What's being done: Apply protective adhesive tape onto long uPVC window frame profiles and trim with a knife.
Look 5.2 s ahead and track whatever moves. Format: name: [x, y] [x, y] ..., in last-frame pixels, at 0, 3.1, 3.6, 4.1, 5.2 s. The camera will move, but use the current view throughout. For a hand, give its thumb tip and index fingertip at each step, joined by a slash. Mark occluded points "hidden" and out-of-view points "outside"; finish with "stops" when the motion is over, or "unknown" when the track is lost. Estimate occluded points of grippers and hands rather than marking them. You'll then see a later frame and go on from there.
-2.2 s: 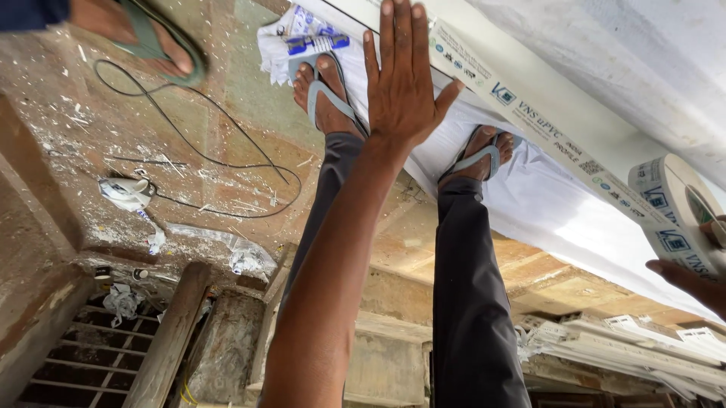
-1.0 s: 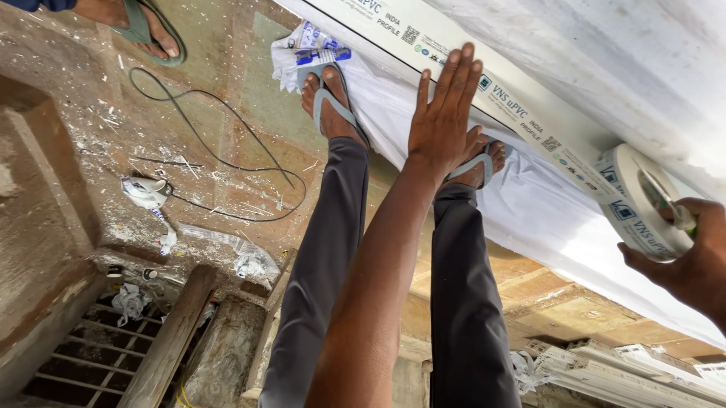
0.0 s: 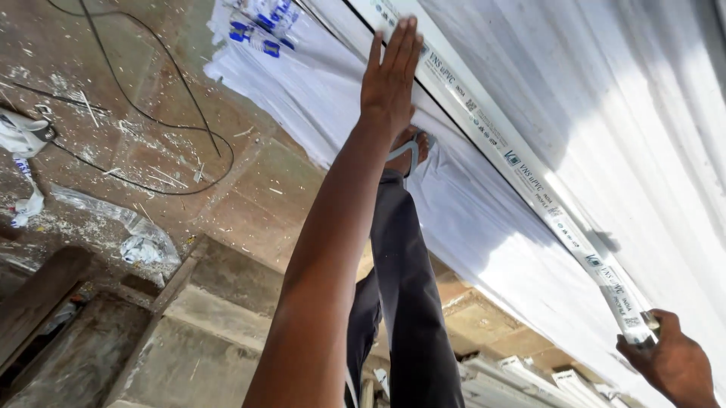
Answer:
roll of printed protective tape: [627, 314] hidden [633, 360] outside outside
green-handled knife: [649, 321] hidden [668, 360] outside outside

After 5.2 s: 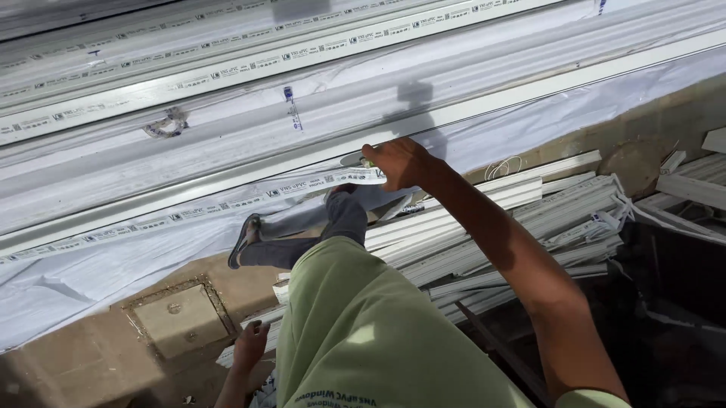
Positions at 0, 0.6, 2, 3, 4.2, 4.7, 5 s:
roll of printed protective tape: [361, 168] [627, 103] outside outside outside outside outside
green-handled knife: [365, 162] [628, 97] outside outside outside outside outside
left hand: [272, 324]/[263, 321] [443, 217]/[431, 214] outside outside outside outside outside
right hand: [392, 184]/[377, 154] [639, 125]/[633, 94] outside outside outside outside outside

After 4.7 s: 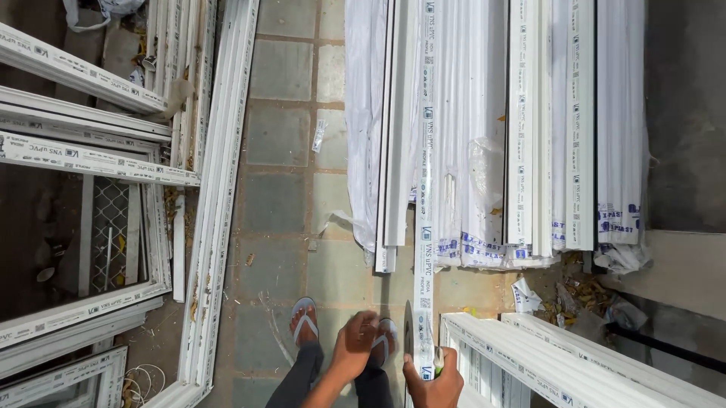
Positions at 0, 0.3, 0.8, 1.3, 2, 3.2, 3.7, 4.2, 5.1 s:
roll of printed protective tape: [417, 346] [404, 336] [396, 330] [401, 310] [401, 314] [405, 324] [391, 322] [387, 321] [382, 317]
green-handled knife: [438, 360] [420, 344] [407, 323] [419, 315] [413, 315] [421, 328] [403, 321] [397, 321] [392, 317]
left hand: [375, 323]/[375, 317] [397, 237]/[394, 228] [397, 230]/[397, 225] [398, 232]/[400, 230] [406, 237]/[407, 236] [412, 241]/[414, 241] [400, 237]/[402, 236] [398, 240]/[398, 239] [389, 245]/[389, 245]
right hand: [409, 353]/[433, 346] [393, 343]/[415, 334] [385, 328]/[407, 319] [396, 317]/[413, 310] [392, 319]/[409, 314] [398, 330]/[418, 321] [384, 323]/[398, 319] [379, 323]/[392, 320] [374, 319]/[386, 316]

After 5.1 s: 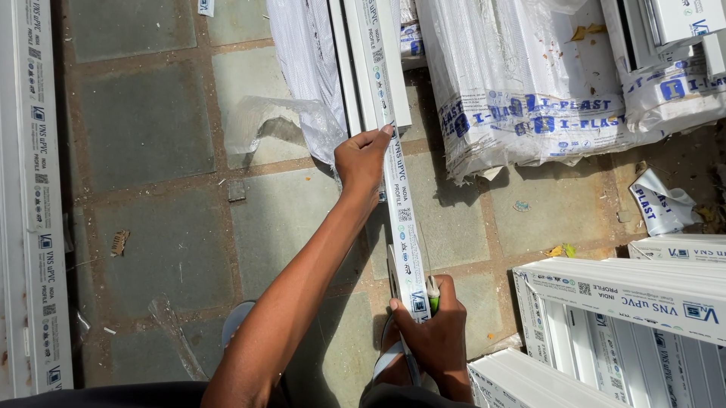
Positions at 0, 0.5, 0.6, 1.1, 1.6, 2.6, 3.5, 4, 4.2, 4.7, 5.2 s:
roll of printed protective tape: [410, 295] [405, 294] [404, 294] [400, 283] [402, 285] [400, 300] [401, 292] [402, 289] [399, 286] [398, 282] [404, 288]
green-handled knife: [432, 288] [427, 285] [425, 284] [420, 268] [423, 275] [425, 284] [426, 272] [427, 269] [423, 267] [421, 264] [431, 269]
left hand: [390, 130]/[392, 137] [389, 133]/[390, 141] [389, 133]/[390, 141] [390, 133]/[388, 138] [388, 133]/[388, 141] [390, 135]/[390, 140] [392, 134]/[395, 144] [393, 130]/[397, 140] [388, 131]/[394, 140] [386, 131]/[395, 138] [391, 124]/[405, 126]
right hand: [394, 301]/[419, 290] [391, 299]/[413, 288] [390, 296]/[412, 285] [393, 273]/[412, 269] [397, 279]/[411, 282] [398, 293]/[413, 292] [396, 281]/[411, 289] [398, 280]/[412, 285] [395, 275]/[410, 284] [394, 273]/[410, 280] [399, 279]/[413, 283]

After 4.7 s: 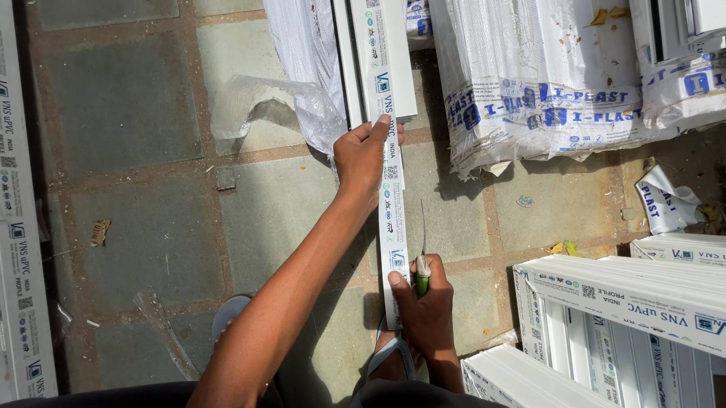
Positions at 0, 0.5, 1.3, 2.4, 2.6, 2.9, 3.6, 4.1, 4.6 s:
roll of printed protective tape: [395, 277] [402, 283] [391, 271] [403, 281] [402, 278] [398, 276] [368, 230] stops
green-handled knife: [422, 263] [432, 269] [416, 260] [429, 271] [427, 269] [422, 264] [447, 222] [394, 119] [399, 120]
left hand: [389, 120]/[398, 128] [395, 114]/[410, 116] [385, 132]/[396, 133] [399, 136]/[409, 138] [399, 138]/[408, 139] [397, 134]/[406, 139] [395, 120]/[403, 123] [396, 129]/[405, 124] [393, 130]/[404, 134]
right hand: [394, 273]/[409, 279] [399, 280]/[413, 282] [390, 268]/[405, 275] [404, 275]/[415, 284] [403, 272]/[415, 282] [398, 270]/[411, 278] [430, 223]/[437, 229] [408, 109]/[446, 106] [411, 124]/[442, 106]

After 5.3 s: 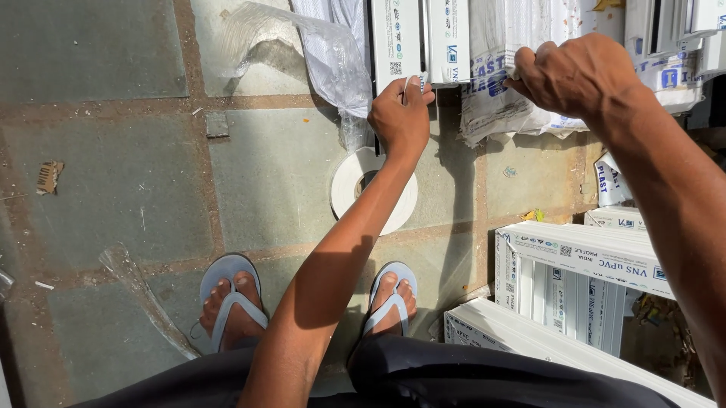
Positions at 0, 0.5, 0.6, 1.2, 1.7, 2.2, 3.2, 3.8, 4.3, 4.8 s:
green-handled knife: [513, 77] [522, 17] [490, 11] outside [497, 95] [483, 119] [442, 129] [452, 172] [453, 180] [499, 185]
long white uPVC profile: [447, 42] [447, 42] [447, 42] outside [468, 27] outside [370, 14] [361, 29] [364, 43] [361, 11]
left hand: [412, 78]/[420, 81] [423, 78]/[424, 78] [424, 77]/[426, 76] [395, 72]/[378, 48] [452, 34]/[428, 26] [433, 56]/[413, 48] [376, 58]/[359, 63] [327, 62]/[317, 34] [397, 58]/outside [376, 29]/outside
right hand: [521, 79]/[552, 65] [504, 34]/[529, 45] [477, 26]/[495, 29] [431, 12]/outside [473, 98]/[466, 97] [477, 93]/[462, 80] [429, 114]/[408, 102] [438, 157]/[414, 150] [441, 169]/[420, 163] [485, 174]/[463, 168]

